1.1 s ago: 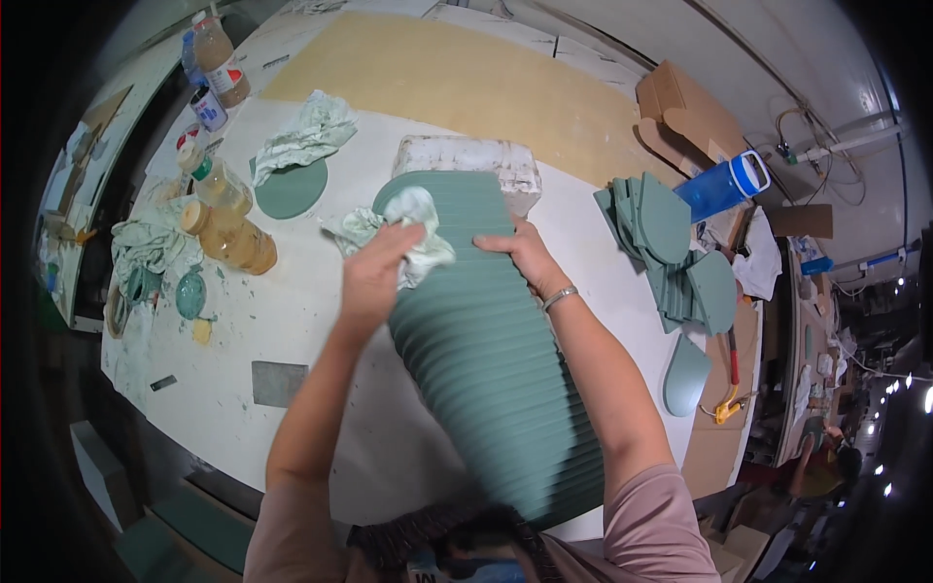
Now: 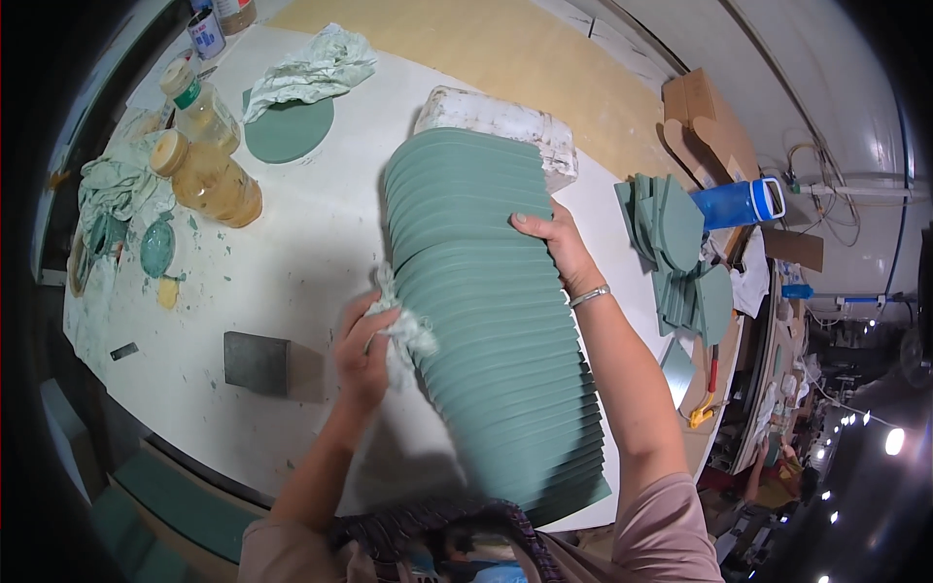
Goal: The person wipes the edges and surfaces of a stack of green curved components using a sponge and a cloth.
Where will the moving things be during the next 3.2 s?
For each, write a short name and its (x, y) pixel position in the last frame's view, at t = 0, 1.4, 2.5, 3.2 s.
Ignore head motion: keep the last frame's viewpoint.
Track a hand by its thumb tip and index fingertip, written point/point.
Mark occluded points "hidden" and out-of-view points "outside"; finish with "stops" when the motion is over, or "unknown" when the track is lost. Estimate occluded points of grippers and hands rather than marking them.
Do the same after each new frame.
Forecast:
crumpled white-green cloth: (398, 324) (400, 325) (363, 360) (342, 351)
long stack of green curved components: (496, 321) (488, 336) (484, 358) (500, 339)
left hand: (381, 336)/(393, 312) (382, 363)/(399, 329) (355, 405)/(370, 369) (228, 242)/(198, 202)
right hand: (512, 218)/(511, 198) (550, 527)/(605, 483) (528, 507)/(584, 477) (536, 501)/(581, 486)

